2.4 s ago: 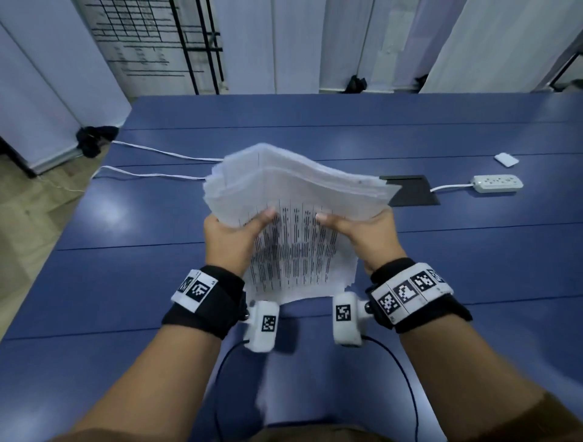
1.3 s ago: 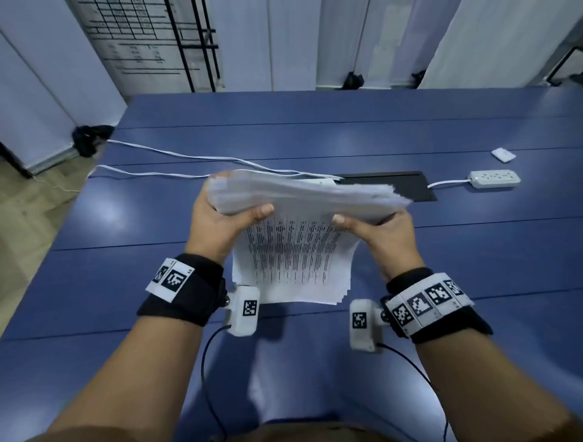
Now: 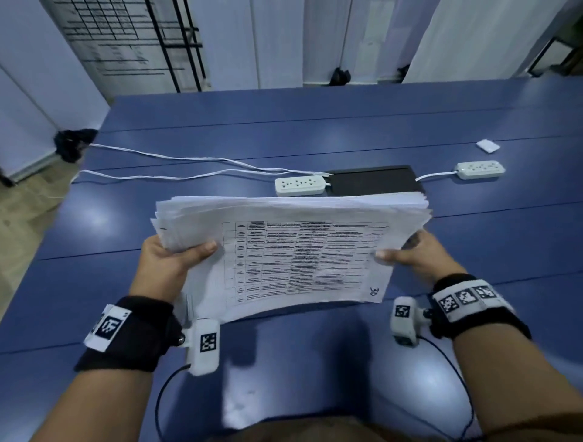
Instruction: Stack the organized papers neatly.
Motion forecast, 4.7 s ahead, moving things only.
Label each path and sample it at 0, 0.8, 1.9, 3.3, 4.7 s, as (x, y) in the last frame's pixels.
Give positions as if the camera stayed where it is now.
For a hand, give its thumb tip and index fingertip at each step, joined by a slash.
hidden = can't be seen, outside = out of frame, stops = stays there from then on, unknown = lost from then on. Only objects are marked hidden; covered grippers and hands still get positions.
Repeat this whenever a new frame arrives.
stack of printed papers: (291, 253) (285, 241) (276, 195) (290, 282) (282, 255)
left hand: (218, 246)/(213, 230) (217, 242)/(209, 222) (201, 213)/(189, 203) (241, 294)/(231, 280) (222, 259)/(217, 241)
right hand: (376, 254)/(379, 229) (351, 250)/(354, 229) (348, 210)/(358, 196) (339, 279)/(343, 266) (345, 257)/(346, 239)

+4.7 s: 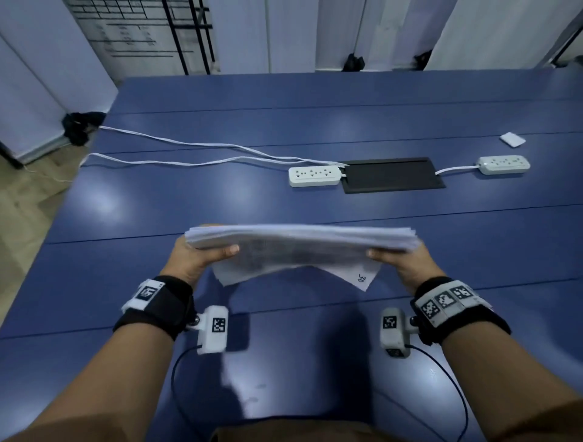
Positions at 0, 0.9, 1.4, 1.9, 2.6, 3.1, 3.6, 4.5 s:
stack of printed papers: (301, 250) (292, 234) (295, 269) (300, 223) (297, 250) (294, 248) (296, 244) (292, 256)
left hand: (239, 252)/(233, 232) (226, 227)/(221, 219) (243, 284)/(237, 265) (243, 241)/(223, 219) (239, 271)/(231, 241) (233, 256)/(226, 225) (238, 258)/(232, 229) (242, 268)/(238, 243)
right hand: (369, 254)/(368, 234) (366, 243)/(364, 230) (361, 279)/(360, 263) (354, 253)/(363, 237) (354, 270)/(359, 240) (368, 253)/(373, 223) (362, 257)/(370, 224) (374, 254)/(381, 213)

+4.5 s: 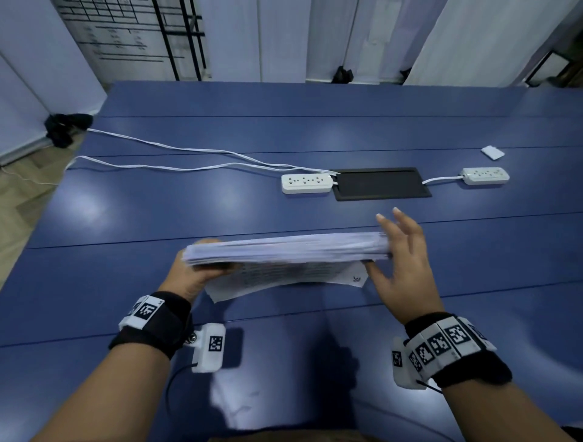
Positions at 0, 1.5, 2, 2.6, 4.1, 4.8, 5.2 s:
stack of printed papers: (287, 261) (294, 230) (285, 256) (282, 257) (293, 308) (276, 312) (265, 319)
left hand: (238, 273)/(233, 248) (245, 241)/(232, 216) (228, 267)/(224, 244) (225, 258)/(220, 232) (224, 310)/(226, 306) (256, 311)/(242, 305) (238, 333)/(232, 318)
right hand: (367, 260)/(374, 219) (351, 241)/(360, 219) (345, 271)/(347, 249) (350, 269)/(354, 242) (360, 308)/(363, 299) (335, 331)/(319, 301) (332, 276)/(349, 245)

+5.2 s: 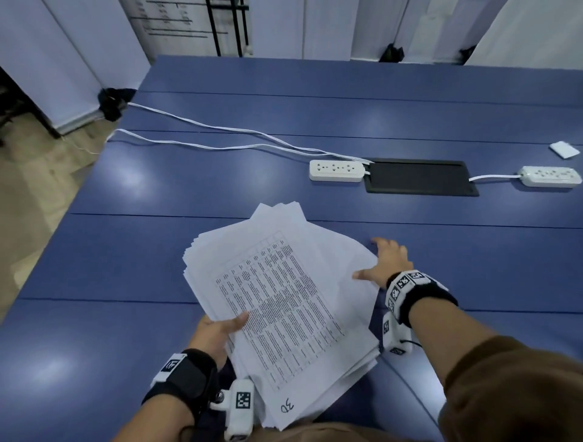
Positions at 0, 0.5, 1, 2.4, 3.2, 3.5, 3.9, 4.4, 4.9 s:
stack of printed papers: (278, 308) (283, 311) (289, 300) (334, 217) (353, 145) (337, 197) (331, 200) (333, 211) (335, 218)
left hand: (249, 318)/(245, 302) (251, 307)/(245, 295) (263, 297)/(251, 276) (301, 211)/(291, 179) (310, 170)/(311, 149) (313, 179)/(301, 162) (318, 195)/(300, 174) (303, 206)/(289, 173) (312, 225)/(299, 193)
right hand: (353, 273)/(375, 241) (364, 271)/(342, 247) (293, 383)/(288, 342) (373, 218)/(389, 200) (379, 176)/(378, 175) (360, 192)/(364, 190) (348, 200)/(359, 181) (367, 213)/(383, 182) (364, 232)/(373, 193)

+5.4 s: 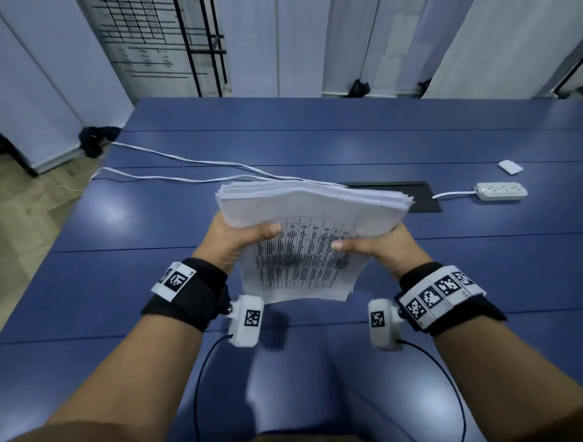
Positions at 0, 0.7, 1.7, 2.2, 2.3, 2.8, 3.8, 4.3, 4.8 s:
stack of printed papers: (308, 239) (306, 222) (305, 250) (312, 239) (311, 237) (312, 238) (292, 261) (294, 263) (290, 253)
left hand: (284, 225)/(275, 194) (273, 215)/(265, 180) (281, 238)/(270, 209) (290, 236)/(279, 206) (286, 233)/(277, 205) (273, 257)/(259, 235) (241, 271)/(229, 247) (239, 279)/(230, 254) (231, 270)/(226, 245)
right hand: (336, 247)/(339, 211) (341, 224)/(349, 191) (336, 247)/(347, 221) (344, 225)/(363, 199) (352, 218)/(379, 179) (344, 198)/(328, 189) (351, 262)/(358, 244) (352, 273)/(358, 252) (354, 269)/(361, 245)

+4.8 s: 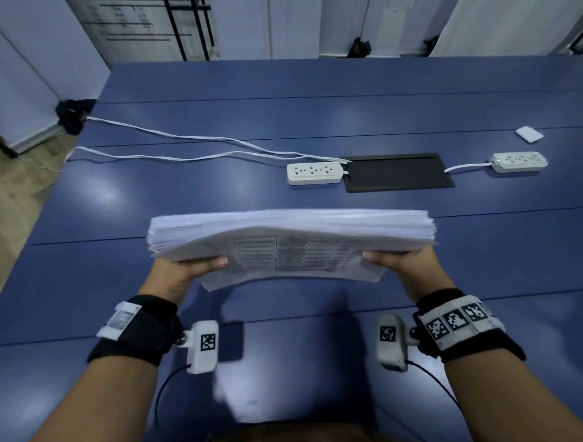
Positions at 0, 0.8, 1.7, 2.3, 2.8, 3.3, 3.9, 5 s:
stack of printed papers: (291, 244) (278, 263) (299, 252) (297, 250) (301, 255) (300, 255) (302, 257) (307, 255)
left hand: (225, 266)/(218, 236) (213, 270)/(206, 238) (241, 271)/(223, 244) (248, 276)/(232, 239) (200, 210)/(208, 217) (209, 215)/(206, 227) (217, 215)/(209, 226) (194, 219)/(207, 214)
right hand: (364, 261)/(372, 233) (345, 275)/(354, 249) (376, 252)/(426, 208) (380, 243)/(387, 216) (402, 239)/(399, 233) (381, 249)/(387, 228) (390, 250)/(384, 232) (394, 258)/(424, 230)

